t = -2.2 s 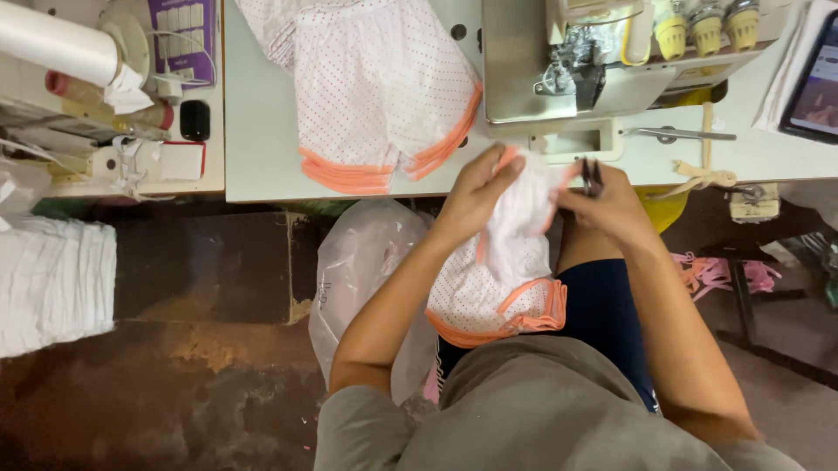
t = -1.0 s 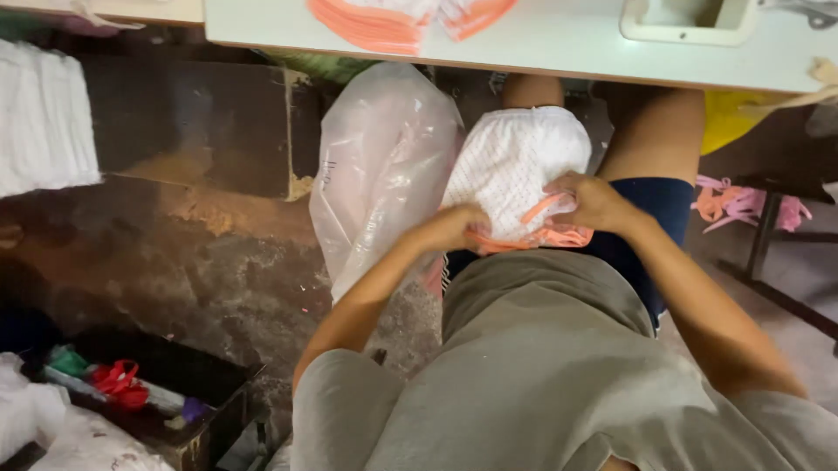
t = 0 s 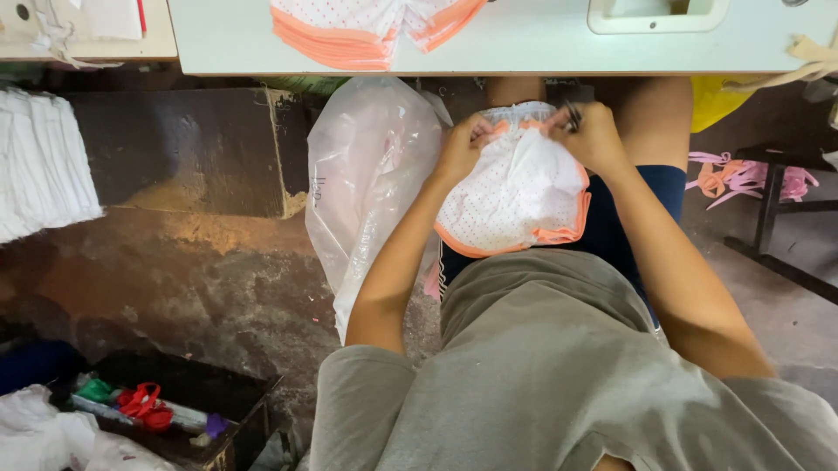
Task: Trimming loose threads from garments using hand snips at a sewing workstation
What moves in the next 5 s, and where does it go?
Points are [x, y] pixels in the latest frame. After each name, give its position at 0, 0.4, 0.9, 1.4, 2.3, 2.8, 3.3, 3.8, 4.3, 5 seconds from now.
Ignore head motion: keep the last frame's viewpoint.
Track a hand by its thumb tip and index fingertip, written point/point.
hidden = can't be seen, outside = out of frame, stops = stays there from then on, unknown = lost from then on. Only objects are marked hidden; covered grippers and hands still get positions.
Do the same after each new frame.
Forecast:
dark metal thread snips: [571, 118] [556, 116] [697, 77] [741, 17] outside outside outside outside outside outside
white dotted shorts with orange trim: [515, 181] [516, 180] [585, 91] outside outside outside outside outside outside outside
left hand: [499, 137]/[494, 131] [498, 142]/[490, 137] [521, 53]/[526, 59] outside outside outside [502, 23]/outside outside outside outside
right hand: [546, 130]/[544, 122] [531, 137]/[530, 128] [614, 90]/[629, 86] [677, 6]/outside outside outside outside outside outside outside

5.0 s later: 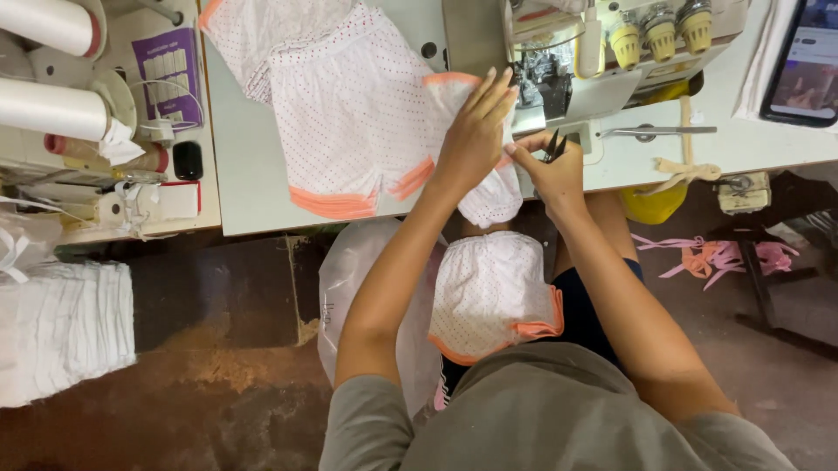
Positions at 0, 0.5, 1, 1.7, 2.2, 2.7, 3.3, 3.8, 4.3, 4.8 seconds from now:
dark metal thread snips: [553, 149] [578, 153] [533, 161] [545, 127] [533, 157] [446, 186] [545, 289] [529, 251] [536, 277] [543, 305]
white dotted shorts with orange trim: [482, 147] [522, 133] [486, 141] [481, 195] [189, 297] [325, 163] [356, 198] stops
left hand: [499, 120]/[516, 87] [524, 109]/[515, 74] [477, 104]/[472, 59] [483, 145]/[476, 148] [228, 224]/[245, 219] [329, 207]/[326, 187] [462, 317]/[467, 315] [470, 279]/[468, 285] [484, 282]/[486, 279] [494, 346]/[494, 338]
right hand: [508, 145]/[513, 152] [558, 138]/[568, 134] [519, 163]/[518, 166] [526, 127]/[529, 127] [487, 137]/[476, 142] [438, 179]/[422, 173] [543, 310]/[548, 305] [514, 268]/[510, 259] [547, 327]/[543, 324] [541, 331]/[534, 330]

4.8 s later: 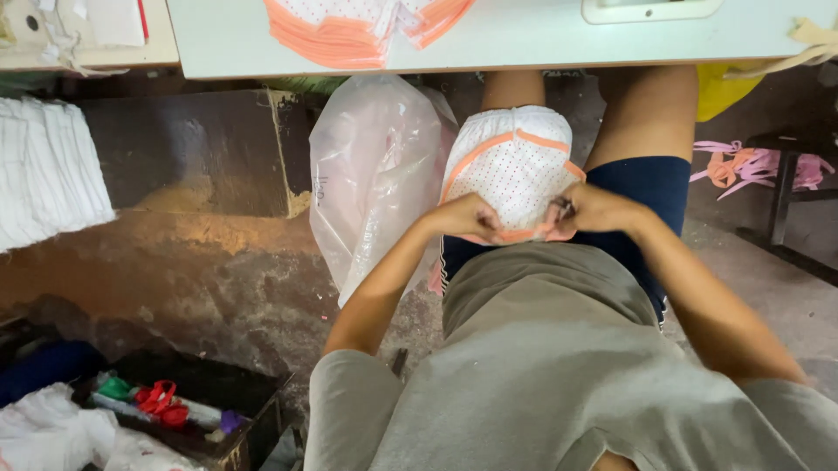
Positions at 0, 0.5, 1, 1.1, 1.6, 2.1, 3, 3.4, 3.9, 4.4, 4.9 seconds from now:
dark metal thread snips: [563, 207] [552, 127] [551, 131] [549, 132] [577, 131] [739, 67] outside outside outside outside [695, 1]
white dotted shorts with orange trim: [511, 177] [515, 158] [513, 160] [515, 160] [521, 165] [571, 92] outside outside outside outside outside
left hand: [500, 245]/[501, 237] [495, 149]/[493, 143] [500, 152]/[495, 147] [499, 152]/[495, 148] [494, 158]/[493, 150] [531, 67]/[532, 64] outside outside outside [524, 58]/outside outside
right hand: [555, 235]/[547, 232] [526, 146]/[530, 138] [529, 156]/[531, 144] [528, 154]/[529, 143] [546, 155]/[545, 144] [644, 79]/[662, 92] outside outside outside outside outside

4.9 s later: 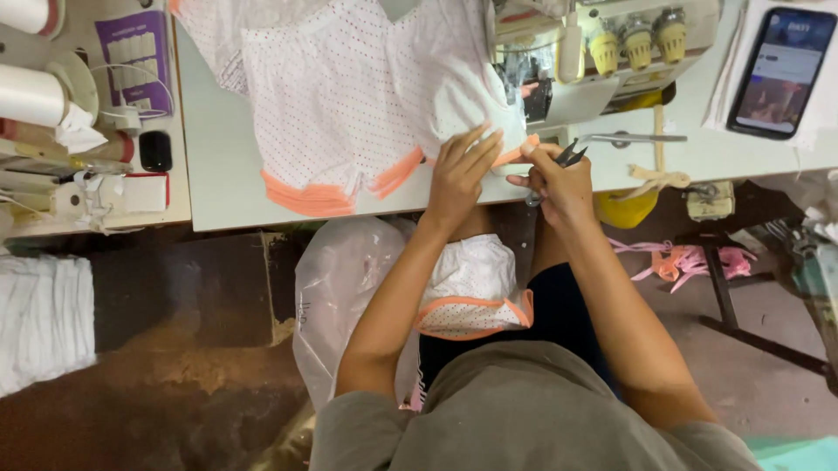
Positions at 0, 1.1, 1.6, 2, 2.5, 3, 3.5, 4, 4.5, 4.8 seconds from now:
dark metal thread snips: [563, 160] hidden [528, 165] [568, 143] [545, 137] [521, 131] [549, 212] [454, 183] [511, 278] [533, 299]
white dotted shorts with orange trim: [456, 85] [506, 170] [464, 149] [496, 152] [454, 143] [468, 165] [470, 248] [349, 134] [338, 108] [338, 108]
left hand: [481, 157]/[506, 145] [454, 185]/[444, 187] [487, 130]/[500, 100] [507, 113]/[497, 81] [474, 73]/[482, 27] [455, 119]/[437, 95] [459, 217]/[456, 218] [180, 199]/[196, 182] [386, 252]/[391, 241] [451, 320]/[451, 317]
right hand: [524, 148]/[523, 154] [545, 132]/[525, 158] [489, 157]/[491, 162] [548, 135]/[555, 142] [476, 122]/[463, 115] [513, 132]/[505, 110] [511, 236]/[516, 227] [422, 159]/[395, 159] [493, 291]/[489, 279] [518, 320]/[520, 309]

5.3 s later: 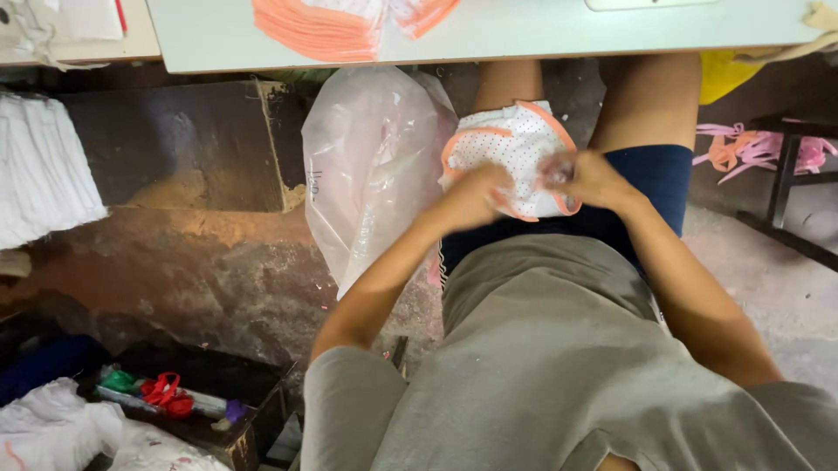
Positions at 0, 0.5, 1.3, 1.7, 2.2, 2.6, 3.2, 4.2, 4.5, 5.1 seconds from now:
dark metal thread snips: [560, 174] [578, 130] [577, 119] [716, 142] outside outside outside outside outside outside
white dotted shorts with orange trim: [511, 157] [516, 158] [518, 152] [590, 124] [636, 128] [595, 46] outside outside outside outside
left hand: [498, 205]/[512, 188] [488, 144]/[491, 140] [504, 128]/[495, 123] [550, 130]/[549, 132] [602, 117]/[594, 108] outside outside outside outside outside
right hand: [542, 187]/[540, 174] [549, 138]/[550, 129] [552, 130]/[551, 124] [649, 149]/[652, 133] [744, 94]/[761, 114] outside outside outside outside outside

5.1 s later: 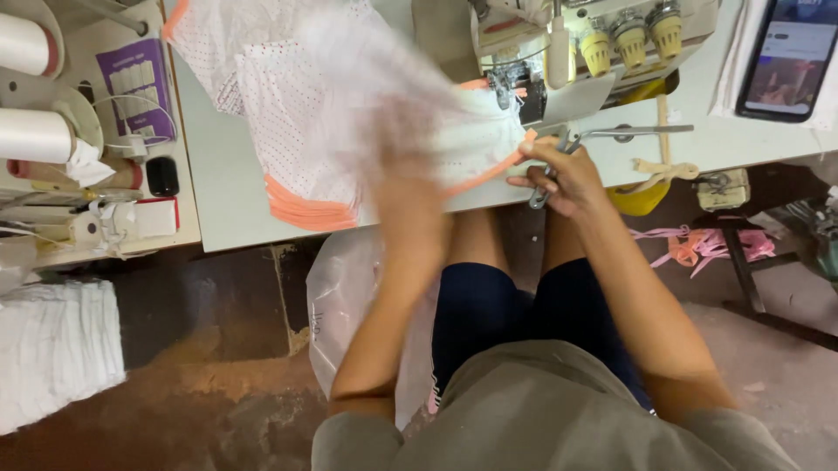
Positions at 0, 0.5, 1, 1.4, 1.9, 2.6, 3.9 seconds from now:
dark metal thread snips: [560, 157] [548, 133] [571, 154] [552, 153] [554, 159] hidden [512, 133]
white dotted shorts with orange trim: [439, 118] [445, 82] [442, 87] [455, 142] [480, 149] [461, 135] [473, 192]
left hand: [428, 182]/[419, 143] [443, 154]/[473, 127] [420, 78]/[425, 89] [430, 179]/[427, 178] [487, 127]/[491, 88] [473, 93]/[464, 34] [455, 158]/[445, 161]
right hand: [524, 147]/[524, 152] [507, 120]/[518, 142] [535, 137]/[539, 162] [521, 132]/[507, 152] [523, 160]/[530, 168] [473, 122]/[470, 114] [500, 133]/[486, 123]

